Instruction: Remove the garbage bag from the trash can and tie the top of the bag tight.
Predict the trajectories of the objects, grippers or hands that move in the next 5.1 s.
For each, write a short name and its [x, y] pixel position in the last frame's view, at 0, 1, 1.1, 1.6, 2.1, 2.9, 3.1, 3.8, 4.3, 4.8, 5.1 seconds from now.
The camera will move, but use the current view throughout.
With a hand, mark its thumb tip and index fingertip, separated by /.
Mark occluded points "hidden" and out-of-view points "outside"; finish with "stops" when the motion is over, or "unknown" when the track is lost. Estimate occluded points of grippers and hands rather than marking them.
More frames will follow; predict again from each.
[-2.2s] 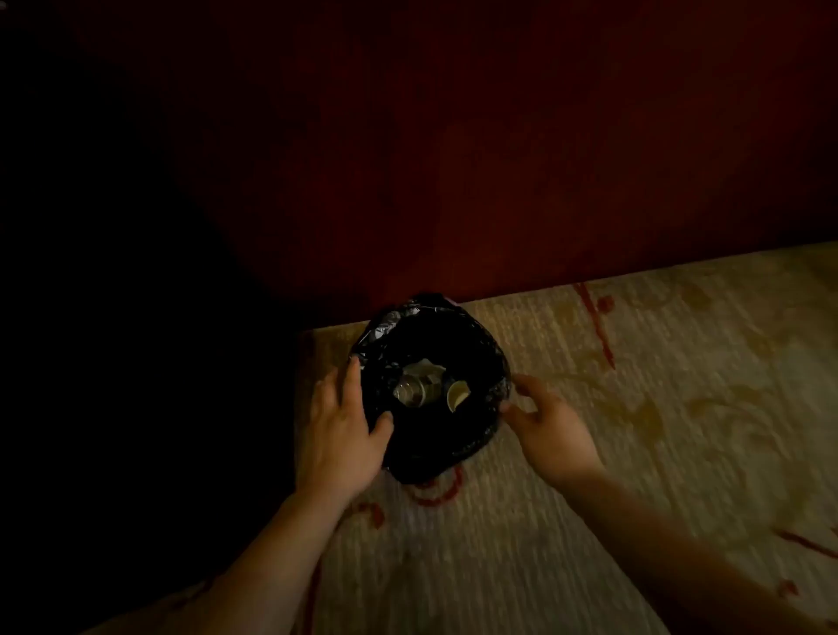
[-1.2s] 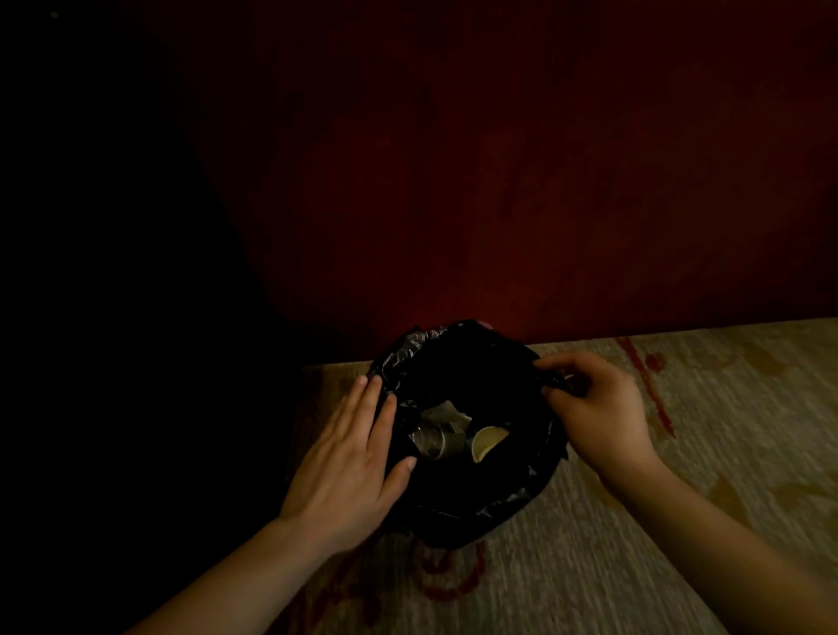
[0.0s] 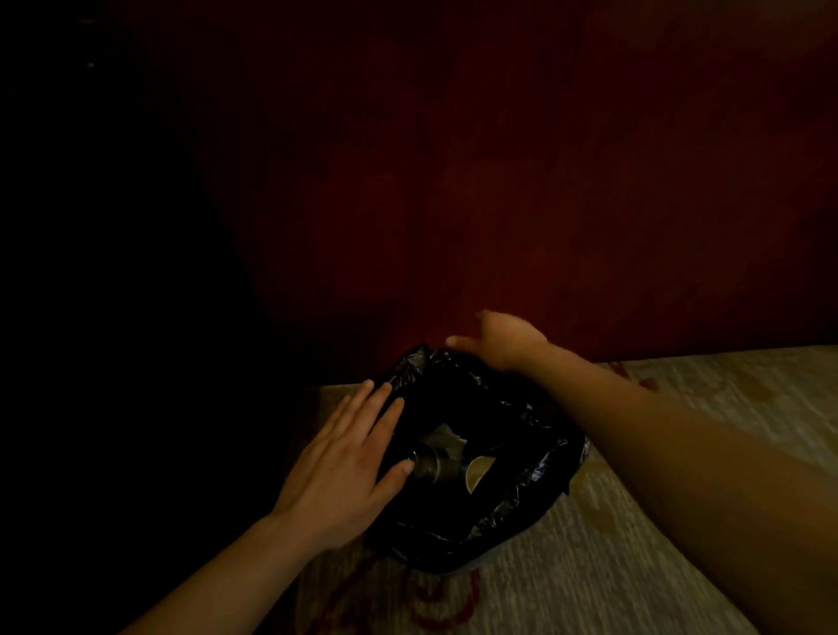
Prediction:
black garbage bag with purple drawstring, holding cups: [469, 458] [475, 456] [473, 449] [474, 437] [477, 440] [440, 423] [466, 403] [484, 405] [465, 405] [473, 405] [491, 402]
left hand: [412, 455]/[399, 386] [415, 387]/[407, 389] [406, 381]/[402, 382] [380, 373]/[375, 350] [369, 381]/[370, 350] [343, 353]/[342, 346] [338, 352]/[335, 353] [360, 347]/[351, 309] [386, 294]/[380, 300] [445, 294]/[434, 289] [433, 267]/[428, 267]
right hand: [450, 341]/[475, 334] [521, 350]/[519, 327] [539, 359]/[556, 319] [598, 383]/[603, 379] [589, 415]/[589, 389] [537, 432]/[549, 438] [608, 388]/[619, 389] [656, 373]/[671, 340] [519, 518]/[493, 426] [561, 451]/[547, 438] [644, 452]/[620, 416]

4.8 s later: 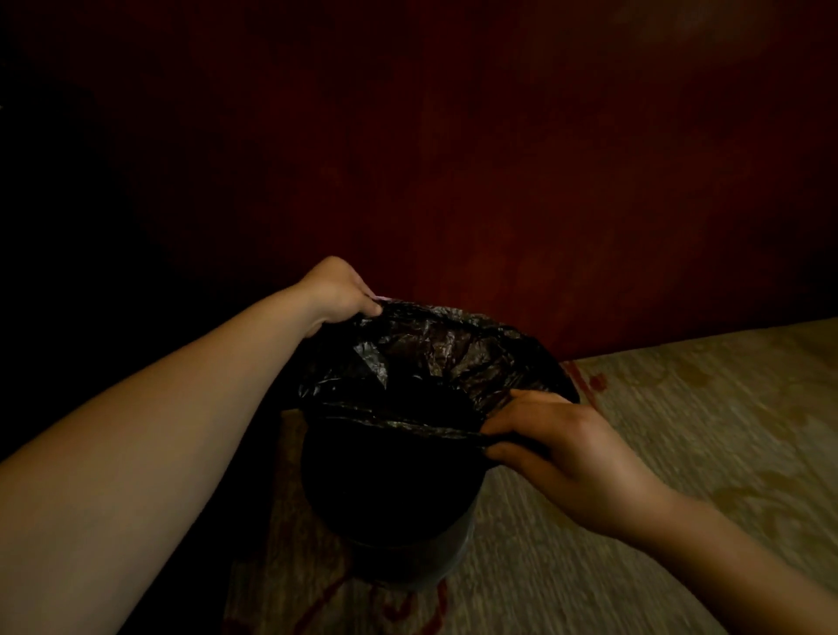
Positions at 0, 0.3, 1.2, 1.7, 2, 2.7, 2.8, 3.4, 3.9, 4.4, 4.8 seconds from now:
black garbage bag with purple drawstring, holding cups: [412, 412] [425, 407] [409, 410] [388, 393] [399, 375] [393, 371] [386, 382] [360, 438] [368, 453] [388, 448] [372, 457]
left hand: [384, 308]/[374, 304] [365, 282]/[361, 282] [305, 304]/[313, 305] [304, 246]/[310, 250] [282, 213]/[286, 215] [303, 143]/[298, 136] [304, 128]/[295, 123] [284, 196]/[283, 202] [300, 182]/[309, 183] [383, 287]/[374, 206] [415, 300]/[418, 285]
right hand: [487, 446]/[475, 436] [564, 439]/[538, 407] [532, 347]/[531, 315] [508, 239]/[502, 203] [534, 192]/[538, 146] [464, 150]/[448, 104] [492, 90]/[483, 19] [270, 291]/[276, 266] [339, 317]/[336, 300] [452, 270]/[408, 250] [398, 267]/[382, 253]

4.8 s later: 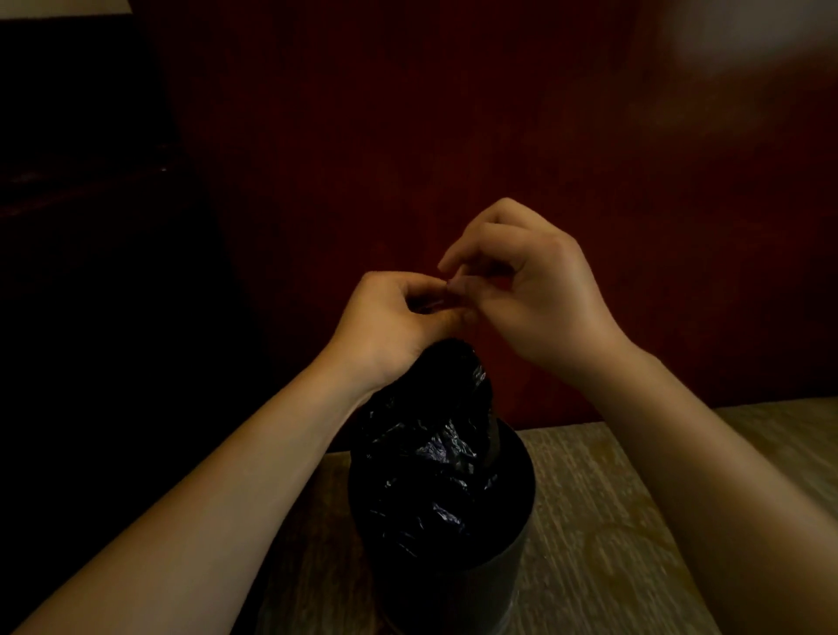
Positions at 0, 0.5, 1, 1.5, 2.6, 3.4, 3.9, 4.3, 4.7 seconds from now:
black garbage bag with purple drawstring, holding cups: [429, 452] [421, 451] [413, 452] [415, 454] [428, 460] [432, 465] [431, 457] [438, 438] [449, 271]
left hand: [471, 311]/[474, 299] [436, 303]/[447, 308] [402, 308]/[417, 310] [422, 341]/[425, 338] [352, 376]/[352, 377] [421, 412]/[397, 357] [399, 367]/[360, 316] [403, 332]/[378, 300] [408, 156]/[407, 143]
right hand: [459, 280]/[447, 266] [445, 307]/[436, 298] [420, 343]/[421, 351] [429, 318]/[419, 329] [520, 367]/[516, 364] [442, 397]/[457, 345] [442, 376]/[444, 377] [453, 334]/[457, 349] [472, 160]/[495, 178]

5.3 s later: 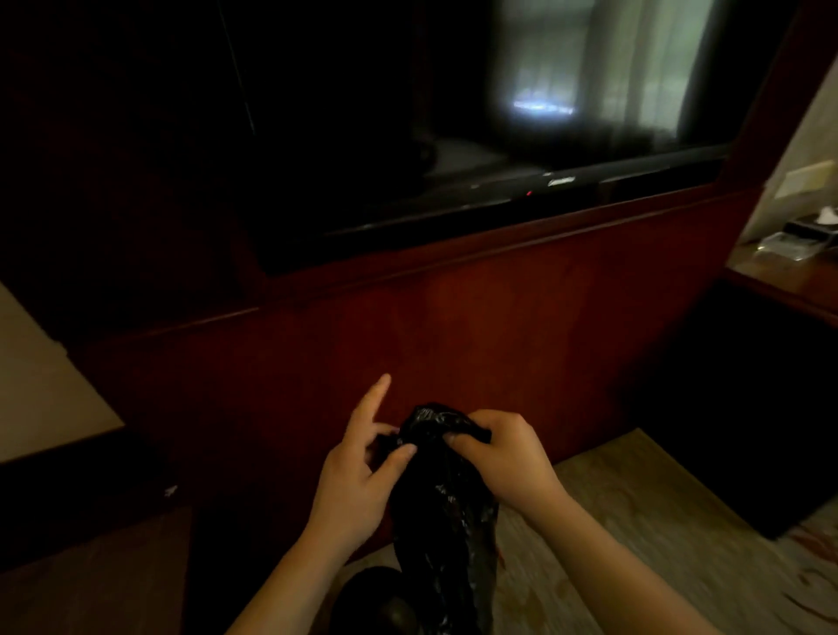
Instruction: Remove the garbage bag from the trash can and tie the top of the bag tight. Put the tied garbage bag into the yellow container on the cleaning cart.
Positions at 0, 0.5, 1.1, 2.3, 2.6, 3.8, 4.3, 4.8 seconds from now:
black garbage bag with purple drawstring, holding cups: [443, 524] [662, 527] outside hidden hidden hidden hidden hidden
left hand: [415, 442]/[400, 386] [632, 386]/[653, 374] outside unknown
right hand: [448, 432]/[455, 449] [672, 404]/[668, 373] outside unknown

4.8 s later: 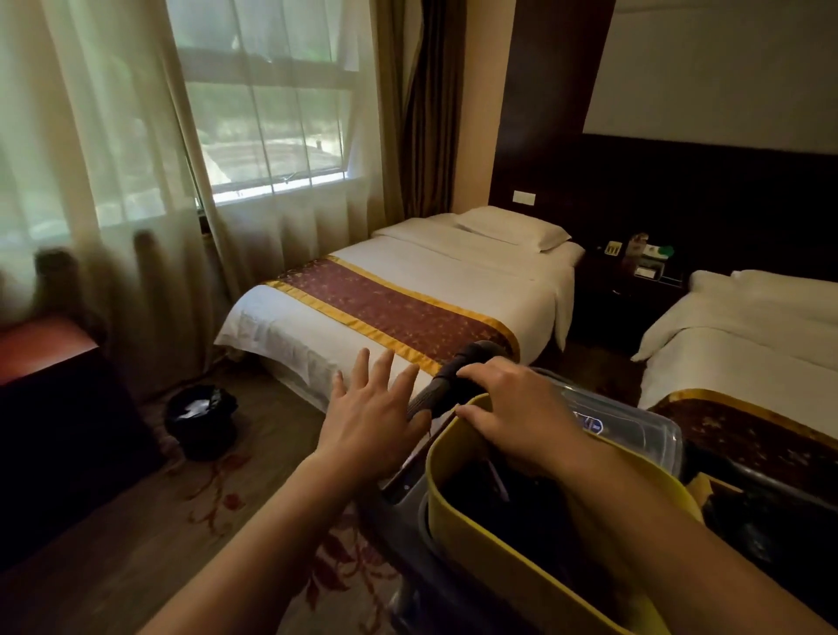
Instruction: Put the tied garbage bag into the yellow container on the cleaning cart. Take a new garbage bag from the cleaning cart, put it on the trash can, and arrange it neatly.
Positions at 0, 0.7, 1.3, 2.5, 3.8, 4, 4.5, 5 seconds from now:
left hand: [435, 403]/[416, 357] [181, 374]/[177, 337] [144, 341]/[136, 324] [176, 387]/[163, 386] [188, 404]/[168, 402] [176, 399]/[157, 395] [166, 400]/[166, 401] [160, 393]/[161, 394]
right hand: [453, 402]/[453, 362] [207, 351]/[219, 325] [169, 318]/[175, 306] [209, 353]/[212, 354] [210, 369]/[208, 368] [206, 372]/[204, 370] [204, 371]/[202, 369] [213, 372]/[212, 369]

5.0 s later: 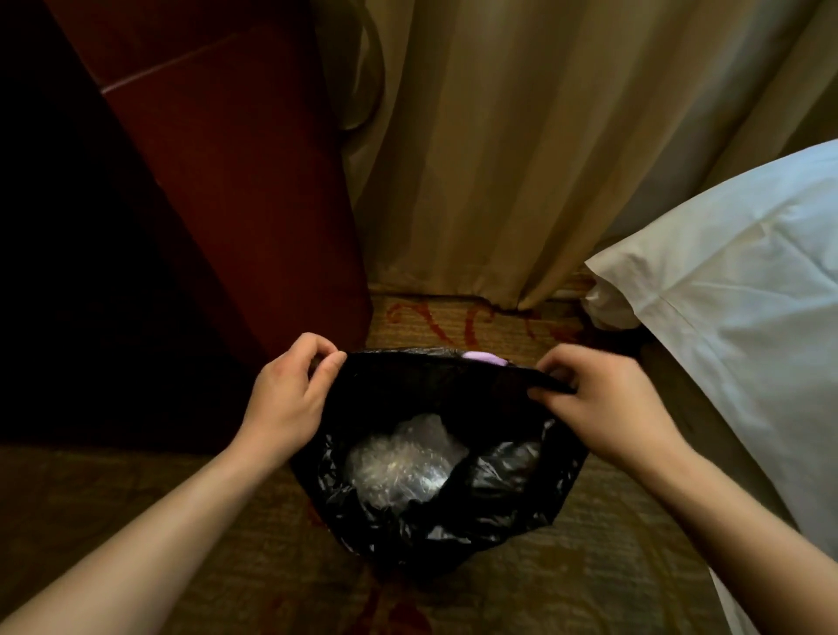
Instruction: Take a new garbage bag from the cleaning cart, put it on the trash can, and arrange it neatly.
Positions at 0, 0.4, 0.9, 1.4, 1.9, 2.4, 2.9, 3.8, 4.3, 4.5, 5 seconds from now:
black garbage bag with purple drawstring, holding clear plastic: [439, 454] [424, 442] [420, 437] [429, 413] [420, 409] [429, 414] [412, 416] [420, 420] [413, 417] stops
left hand: [341, 355]/[340, 361] [325, 360]/[332, 363] [318, 391]/[324, 395] [327, 472]/[317, 423] [288, 392]/[281, 370] [322, 468]/[317, 427] [215, 376]/[218, 346] [257, 207]/[254, 191] [234, 197]/[230, 182] [187, 238]/[183, 225] [153, 297]/[150, 294]
right hand: [528, 392]/[533, 379] [532, 418]/[534, 343] [561, 346]/[574, 302] [545, 342]/[551, 303] [515, 371]/[520, 326] [458, 324]/[475, 309] [483, 287]/[481, 303] [488, 184]/[484, 203] [505, 126]/[506, 128] [523, 198]/[522, 198] [558, 255]/[550, 254]

